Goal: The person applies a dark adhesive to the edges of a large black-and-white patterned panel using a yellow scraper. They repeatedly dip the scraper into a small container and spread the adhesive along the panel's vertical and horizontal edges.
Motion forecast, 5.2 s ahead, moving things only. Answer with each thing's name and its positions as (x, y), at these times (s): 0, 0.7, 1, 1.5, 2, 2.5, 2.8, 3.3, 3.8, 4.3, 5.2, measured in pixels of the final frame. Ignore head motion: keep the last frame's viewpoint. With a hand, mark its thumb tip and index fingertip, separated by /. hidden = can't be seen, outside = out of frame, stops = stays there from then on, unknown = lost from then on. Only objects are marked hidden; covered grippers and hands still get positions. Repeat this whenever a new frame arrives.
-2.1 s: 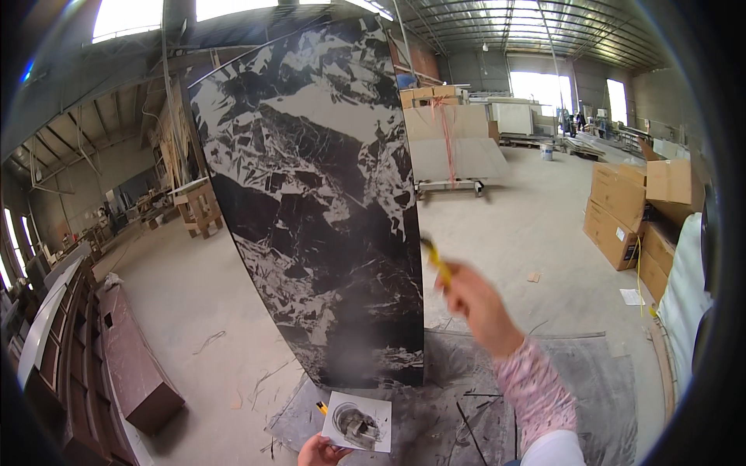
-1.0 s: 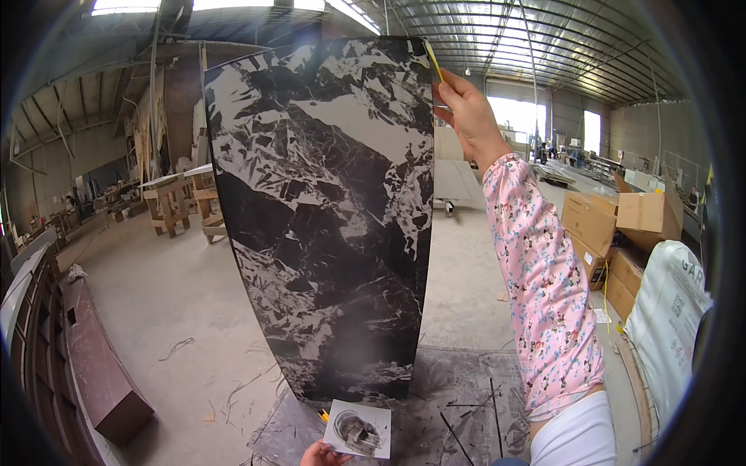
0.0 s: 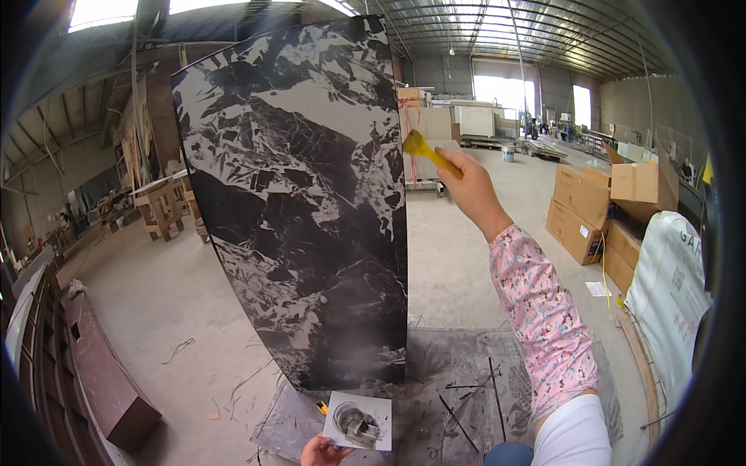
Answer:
wide yellow plastic scraper: (427, 151) (410, 176) (415, 204) (426, 269) (395, 423) (391, 431) (389, 434) (387, 436) (417, 258) (409, 266) (404, 311)
white square tile with dark adhesive: (358, 421) (357, 422) (356, 423) (349, 423) (349, 415) (361, 420) (367, 423) (372, 430) (357, 430) (359, 433) (362, 434)
left hand: (319, 437)/(320, 445) (317, 437)/(319, 445) (315, 440)/(318, 446) (317, 444)/(322, 438) (324, 445)/(333, 427) (344, 451)/(348, 431) (351, 453)/(354, 432) (350, 454)/(357, 439) (316, 446)/(323, 448) (318, 446)/(323, 452) (325, 451)/(336, 442)
right hand: (439, 167)/(438, 148) (415, 200)/(417, 176) (418, 225)/(421, 201) (436, 294)/(433, 274) (409, 419)/(400, 424) (407, 428)/(399, 433) (404, 430)/(397, 435) (398, 429)/(389, 434) (429, 285)/(426, 262) (416, 288)/(416, 266) (415, 318)/(410, 311)

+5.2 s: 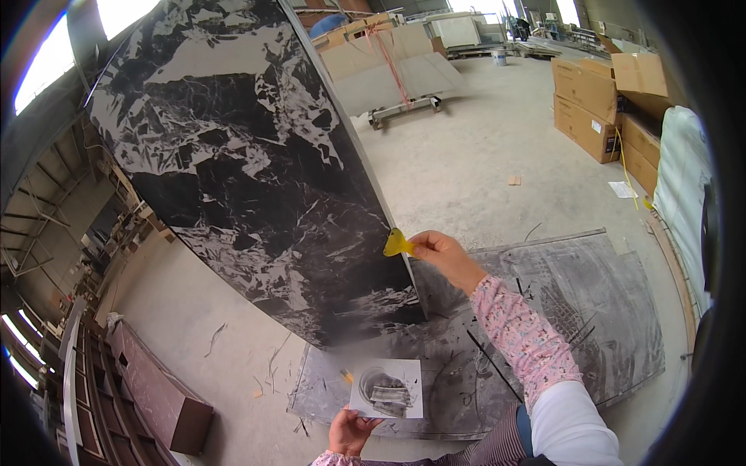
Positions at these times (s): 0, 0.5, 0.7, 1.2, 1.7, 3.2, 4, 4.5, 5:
wide yellow plastic scraper: (401, 245) (406, 251) (415, 254) (416, 362) (444, 412) (405, 385) (401, 387) stops
white square tile with dark adhesive: (387, 388) (384, 391) (385, 388) (383, 382) (428, 393) (384, 376) (381, 377) (387, 378) (383, 383)
narrow orange-yellow blade tool: (347, 377) (347, 377) (347, 377) (347, 377) (347, 377) outside outside (272, 27) (306, 102)
left hand: (351, 414)/(362, 401) (348, 417)/(361, 401) (349, 416)/(362, 400) (355, 410)/(360, 404) (368, 421)/(392, 401) (348, 405)/(348, 410) (345, 408)/(345, 413) stops
right hand: (415, 250)/(408, 243) (414, 254)/(412, 251) (424, 256)/(424, 254) (434, 357)/(429, 355) (436, 371)/(431, 376) outside outside (331, 52)/(318, 32) (365, 128)/(352, 105)

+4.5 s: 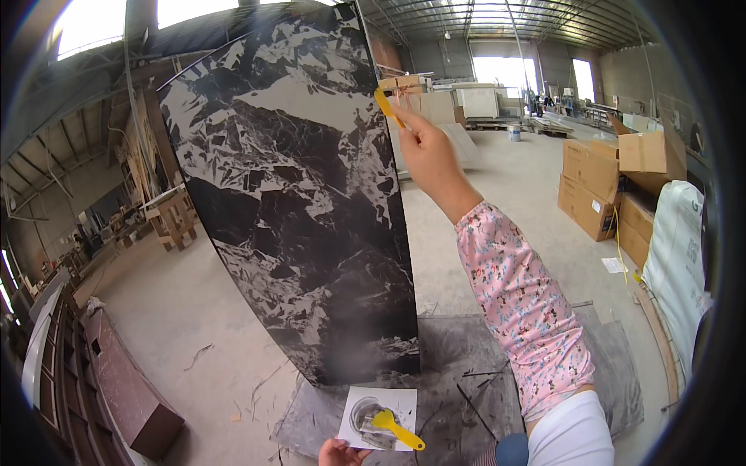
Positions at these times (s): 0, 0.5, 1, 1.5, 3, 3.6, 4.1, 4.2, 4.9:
wide yellow plastic scraper: (397, 430) (393, 432) (391, 434) (379, 433) (375, 435) (389, 425) (409, 429) (406, 427) (400, 424)
white square tile with dark adhesive: (379, 418) (374, 422) (372, 423) (360, 421) (356, 422) (369, 415) (392, 414) (391, 413) (386, 411)
narrow orange-yellow blade tool: (387, 108) (398, 175) (406, 217) (412, 260) (419, 346) (435, 284) (304, 25) (295, 21) (256, 35)
left hand: (333, 441)/(336, 447) (331, 442)/(334, 449) (327, 444)/(330, 450) (318, 450)/(327, 441) (318, 450)/(330, 439) (328, 437)/(330, 444) (351, 431)/(351, 437) stops
right hand: (402, 130)/(393, 108) (413, 198)/(405, 177) (417, 242)/(412, 219) (421, 281)/(417, 260) (427, 358)/(423, 344) (445, 301)/(442, 295) (395, 35)/(393, 29) (394, 28)/(391, 21) (366, 19)/(361, 16)

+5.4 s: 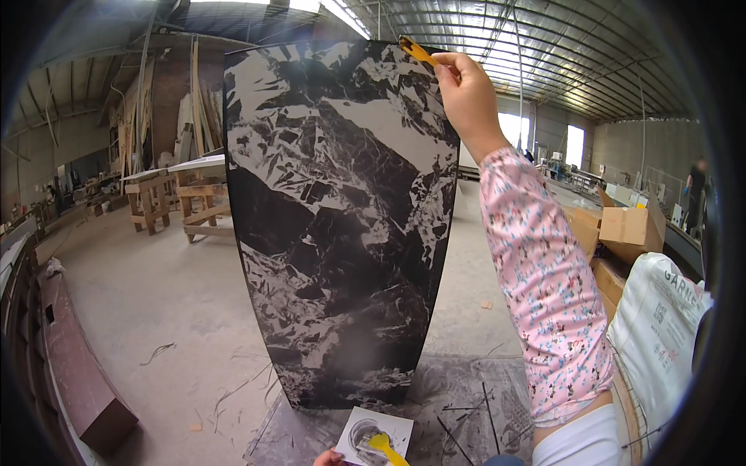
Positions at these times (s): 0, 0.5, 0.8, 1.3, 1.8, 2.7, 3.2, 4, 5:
wide yellow plastic scraper: (389, 451) (378, 447) (373, 452) (373, 454) (373, 455) (368, 459) outside outside (332, 445)
white square tile with dark adhesive: (374, 438) (358, 435) (356, 439) (356, 441) (356, 443) (354, 447) (347, 453) (351, 453) (303, 446)
narrow orange-yellow blade tool: (418, 52) (462, 324) (415, 377) (405, 375) (404, 374) (408, 372) (398, 370) (394, 386) (350, 448)
left hand: (334, 453)/(335, 458) (320, 460)/(335, 444) (320, 463)/(331, 443) (324, 462)/(333, 448) (323, 463)/(332, 452) outside/(329, 456) outside/(322, 461) outside outside/(291, 464)
right hand: (442, 68)/(439, 64) (466, 335)/(459, 330) (422, 383)/(417, 381) (413, 383)/(409, 381) (412, 381)/(410, 381) (415, 380)/(412, 382) (406, 377)/(404, 382) (402, 391)/(405, 395) (355, 456)/(362, 446)

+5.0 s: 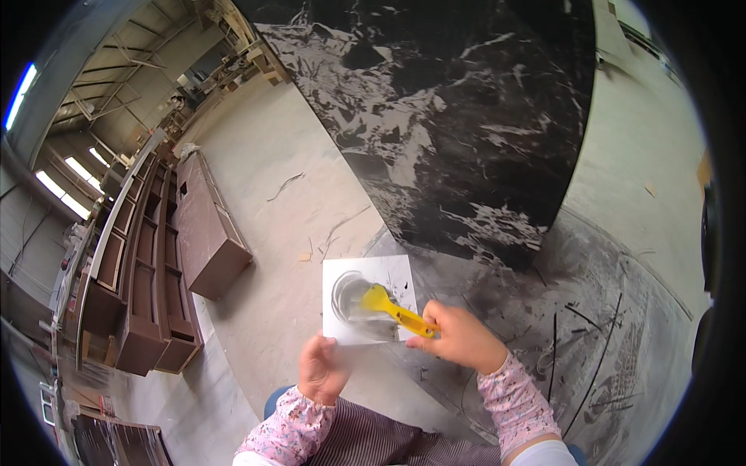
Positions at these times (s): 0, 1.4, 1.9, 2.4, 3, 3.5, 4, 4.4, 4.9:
wide yellow plastic scraper: (396, 311) (37, 346) (77, 289) (142, 103) (192, 54) (210, 34) (219, 38) (219, 47) (210, 63)
white square tile with dark adhesive: (368, 299) (85, 343) (66, 298) (86, 154) (151, 84) (190, 57) (203, 57) (204, 67) (194, 76)
narrow orange-yellow blade tool: (417, 323) (34, 288) (87, 253) (149, 92) (201, 42) (217, 25) (225, 33) (222, 43) (213, 60)
left hand: (332, 342)/(347, 320) (73, 391)/(76, 375) (52, 349)/(55, 347) (57, 187)/(75, 177) (128, 101)/(143, 98) (171, 69)/(182, 66) (190, 63)/(197, 64) (195, 72)/(200, 73) (186, 81)/(190, 81)

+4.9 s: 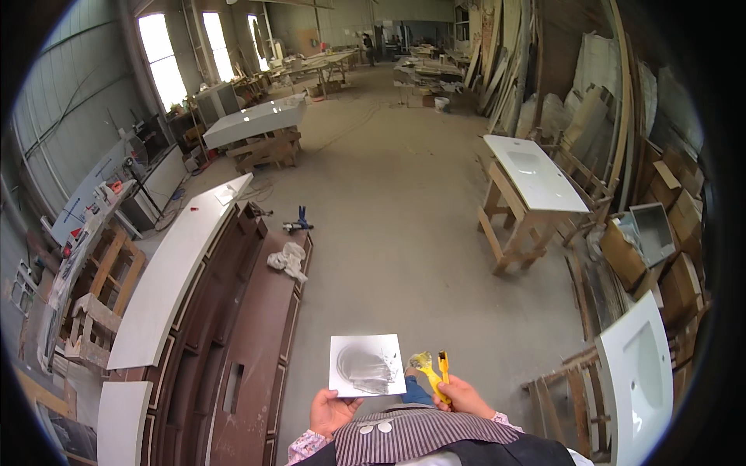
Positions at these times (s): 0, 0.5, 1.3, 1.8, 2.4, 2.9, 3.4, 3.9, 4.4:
wide yellow plastic scraper: (430, 375) (397, 264) (397, 159) (363, 129) (305, 132) (274, 181) (269, 179) (264, 177) (259, 175)
white square tile with dark adhesive: (367, 366) (339, 297) (364, 183) (326, 172) (260, 211) (263, 220) (256, 191) (269, 203) (253, 216)
narrow orange-yellow blade tool: (444, 368) (403, 256) hidden hidden hidden hidden (266, 217) hidden hidden
black caulking gun with cartridge: (259, 212) (259, 212) (259, 212) (259, 212) (259, 212) (259, 212) (259, 218) (261, 218) (250, 170)
left hand: (333, 391)/(346, 379) (323, 288)/(330, 281) (344, 167)/(348, 166) (325, 155)/(322, 157) (269, 184)/(264, 187) (266, 192)/(263, 198) (259, 177)/(261, 190) (273, 181)/(274, 190) (292, 169)/(290, 169)
right hand: (441, 383)/(434, 384) (407, 268)/(400, 270) (392, 166)/(396, 170) (364, 133)/(368, 136) (308, 136)/(311, 135) (276, 181)/(281, 179) (263, 213)/(261, 215) (270, 206)/(271, 208) (263, 171)/(266, 168)

